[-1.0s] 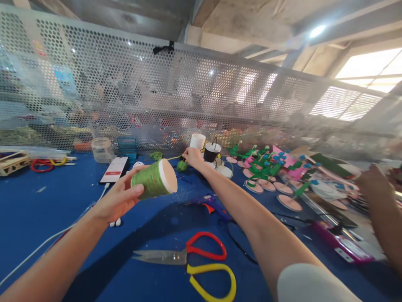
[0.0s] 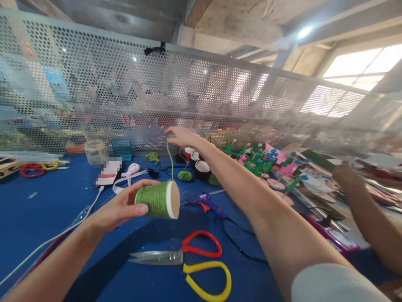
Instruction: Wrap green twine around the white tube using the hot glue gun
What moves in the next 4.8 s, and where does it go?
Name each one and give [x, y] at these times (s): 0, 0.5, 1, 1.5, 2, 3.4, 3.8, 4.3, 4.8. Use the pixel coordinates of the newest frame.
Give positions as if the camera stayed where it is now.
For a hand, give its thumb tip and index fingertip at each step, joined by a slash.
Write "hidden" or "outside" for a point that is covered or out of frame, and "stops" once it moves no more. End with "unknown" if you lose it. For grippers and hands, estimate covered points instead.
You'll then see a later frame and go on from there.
white tube wrapped in green twine: [158, 200] [165, 207] [172, 219] [174, 216] [175, 222] [178, 226] [177, 228] [167, 211] [162, 215]
left hand: [149, 208]/[161, 187] [159, 221]/[167, 190] [169, 234]/[178, 199] [168, 228]/[177, 202] [173, 219]/[177, 208] [178, 228]/[175, 196] [178, 227]/[180, 211] [170, 212]/[166, 196] [164, 217]/[160, 202]
right hand: [172, 138]/[166, 136] [200, 176]/[198, 178] [196, 182]/[174, 204] [189, 174]/[181, 191] [198, 175]/[174, 198] [176, 196]/[175, 193] [188, 185]/[188, 187] [212, 210]/[211, 209] [206, 204]/[208, 203]

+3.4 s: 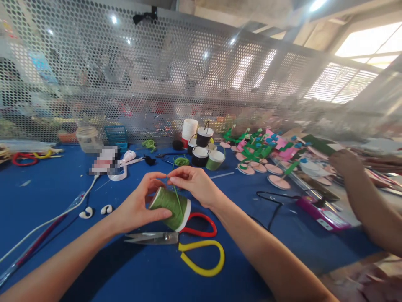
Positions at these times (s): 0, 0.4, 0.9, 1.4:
white tube wrapped in green twine: [171, 209] [170, 210] [159, 194] [155, 199]
blue hot glue gun: [198, 186] [198, 186] [202, 187] [201, 178]
left hand: [171, 211]/[168, 180] [171, 209]/[174, 195] [162, 195]/[159, 180] [157, 200]/[154, 187]
right hand: [169, 180]/[168, 178] [183, 170]/[183, 172] [207, 194]/[206, 194] [200, 188]/[203, 187]

